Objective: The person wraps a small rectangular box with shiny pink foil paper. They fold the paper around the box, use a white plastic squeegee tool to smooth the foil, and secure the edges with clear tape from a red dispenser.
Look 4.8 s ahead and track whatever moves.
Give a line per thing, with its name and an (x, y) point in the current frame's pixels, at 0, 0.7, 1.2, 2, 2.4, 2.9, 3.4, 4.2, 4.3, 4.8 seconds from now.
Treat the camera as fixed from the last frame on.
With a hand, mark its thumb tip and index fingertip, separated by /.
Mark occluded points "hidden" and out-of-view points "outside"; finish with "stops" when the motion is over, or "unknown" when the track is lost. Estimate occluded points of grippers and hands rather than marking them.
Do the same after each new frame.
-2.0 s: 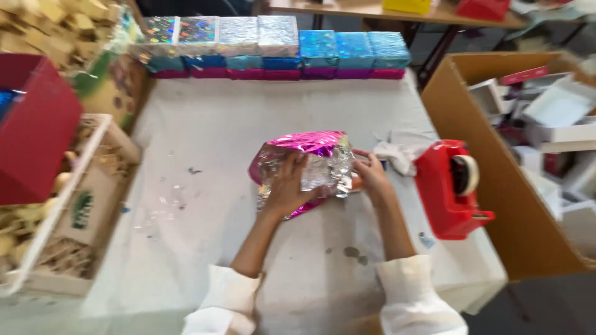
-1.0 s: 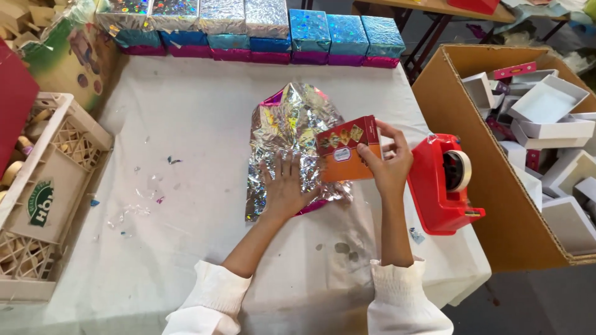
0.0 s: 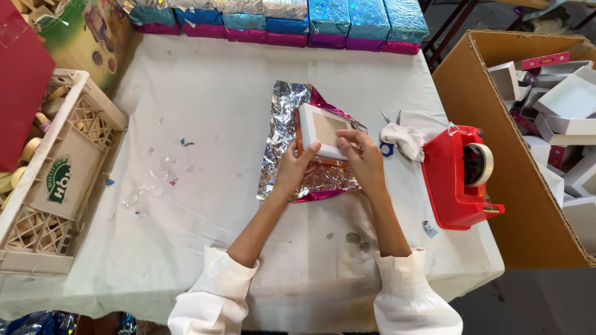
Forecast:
pink and silver foil sheet: (303, 144) (303, 144) (313, 140) (318, 148) (318, 148) (318, 148) (317, 151) (320, 155) stops
left hand: (319, 144)/(310, 141) (314, 153)/(291, 130) (326, 179)/(289, 142) (315, 156)/(291, 127) (312, 157)/(292, 128) (315, 159)/(306, 135) (318, 166)/(314, 136) (316, 160)/(310, 141) (318, 160)/(313, 141) (318, 165)/(320, 148)
right hand: (342, 139)/(339, 132) (335, 161)/(344, 130) (341, 160)/(350, 129) (339, 157)/(351, 133) (343, 154)/(352, 133) (351, 140)/(364, 122) (323, 134)/(328, 108) (358, 135)/(362, 134) (353, 138)/(360, 131) (334, 155)/(349, 119)

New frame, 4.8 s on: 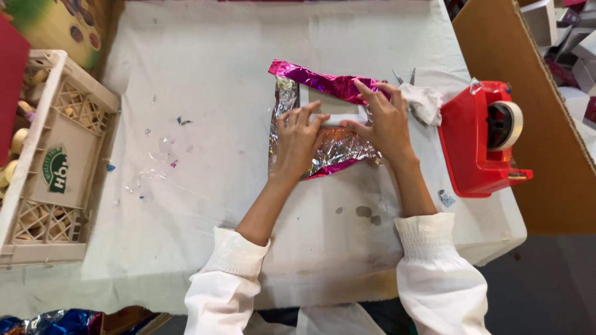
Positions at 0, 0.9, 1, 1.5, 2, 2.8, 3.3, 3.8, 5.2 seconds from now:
left hand: (326, 134)/(326, 115) (323, 130)/(319, 94) (323, 134)/(319, 94) (320, 130)/(318, 98) (319, 132)/(310, 95) (283, 102)/(257, 85) (284, 122)/(256, 86) (278, 93)/(255, 83) (267, 85)/(265, 85)
right hand: (342, 122)/(357, 80) (351, 130)/(354, 93) (351, 129)/(353, 93) (351, 134)/(355, 100) (356, 132)/(360, 102) (354, 133)/(357, 103) (354, 131)/(358, 107) stops

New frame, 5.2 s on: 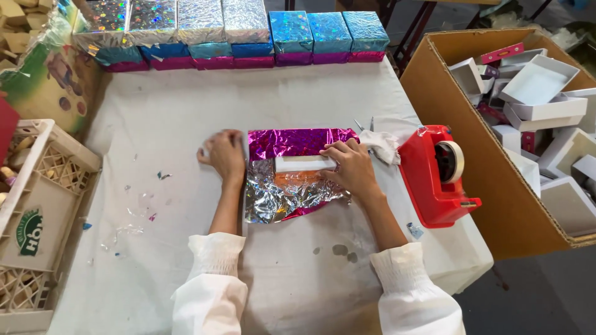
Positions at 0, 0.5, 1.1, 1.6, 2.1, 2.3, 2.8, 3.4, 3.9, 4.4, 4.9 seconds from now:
pink and silver foil sheet: (298, 171) (300, 170) (299, 172) (298, 173) (299, 174) (299, 174) (302, 161) (302, 153) (304, 156) (301, 157) (302, 162)
left hand: (241, 135)/(240, 135) (300, 240)/(293, 206) (295, 217)/(294, 207) (292, 219)/(291, 210) (294, 225)/(291, 218) (295, 229)/(294, 217) (292, 187)/(285, 183) (290, 134)/(286, 135) (293, 144)/(289, 141) (293, 145)/(285, 120) (290, 154)/(285, 141)
right hand: (322, 174)/(323, 153) (321, 175)/(323, 153) (320, 177)/(322, 154) (319, 178)/(321, 155) (318, 176)/(320, 155) (318, 176)/(321, 154) (319, 168)/(320, 154) (329, 158)/(324, 146) (320, 166)/(333, 151) (324, 161)/(337, 150) (336, 151)/(346, 150)

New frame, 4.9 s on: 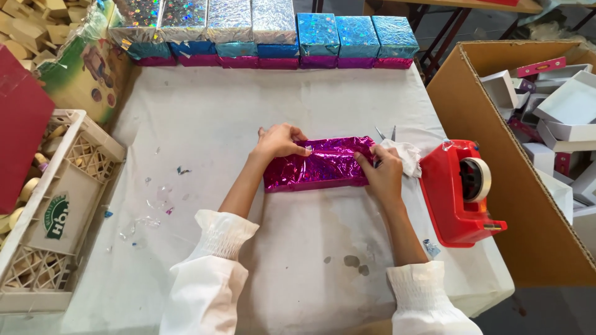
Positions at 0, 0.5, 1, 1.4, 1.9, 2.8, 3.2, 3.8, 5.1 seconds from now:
left hand: (308, 155)/(304, 142) (308, 166)/(301, 153) (310, 164)/(302, 153) (308, 160)/(304, 152) (317, 159)/(303, 154) (318, 166)/(317, 166) (315, 176)/(321, 169) (326, 171)/(319, 163) (327, 170)/(325, 158)
right hand: (355, 155)/(366, 155) (359, 151)/(367, 144) (322, 176)/(326, 163) (319, 174)/(326, 161) (318, 175)/(324, 160) (336, 168)/(324, 155) (343, 165)/(330, 153) (343, 164)/(333, 150) (506, 192)/(510, 190)

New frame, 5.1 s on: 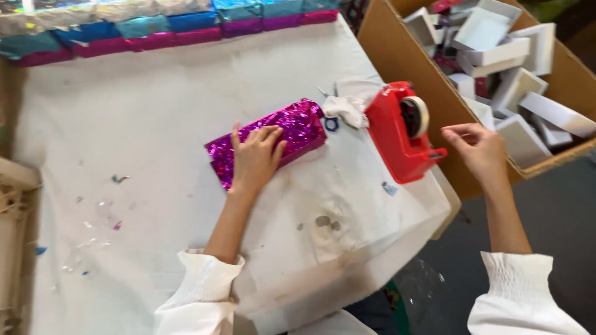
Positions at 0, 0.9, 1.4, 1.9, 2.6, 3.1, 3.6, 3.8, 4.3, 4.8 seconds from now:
piece of clear tape: hidden (432, 131) (441, 142) (438, 164) (427, 169) (377, 177) (285, 119) stops
right hand: (453, 128)/(455, 126) (442, 138)/(438, 137) (453, 150)/(453, 134) (445, 167)/(452, 157) (436, 170)/(445, 174) (379, 178)/(387, 169) (289, 120)/(288, 108) (288, 118)/(287, 108) (283, 120)/(287, 109) (282, 122)/(289, 114)

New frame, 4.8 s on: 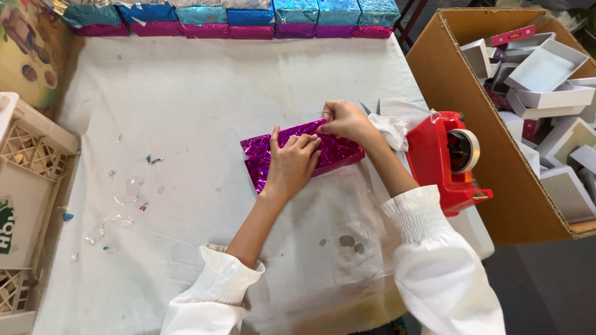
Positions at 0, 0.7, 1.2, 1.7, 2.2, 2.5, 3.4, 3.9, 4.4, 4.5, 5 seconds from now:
pink and silver foil sheet: (303, 154) (303, 154) (303, 154) (303, 154) (312, 150) (309, 156) (318, 133) (327, 132) (332, 136) (330, 137) (339, 139)
left hand: (318, 152)/(318, 141) (319, 151)/(320, 140) (319, 151)/(319, 139) (323, 148)/(323, 135) (285, 125)/(281, 116) (274, 123)/(275, 131) (298, 129)/(291, 123) (306, 127)/(296, 110) (308, 128)/(300, 115) (302, 128)/(295, 115) (371, 116)/(366, 111)
right hand: (319, 130)/(328, 123) (349, 119)/(339, 107) (339, 141)/(325, 126) (370, 132)/(354, 117) (365, 124)/(370, 135) (349, 160)/(346, 171) (347, 133)/(344, 118) (353, 134)/(364, 109) (357, 132)/(374, 111) (356, 132)/(374, 111) (354, 132)/(369, 109)

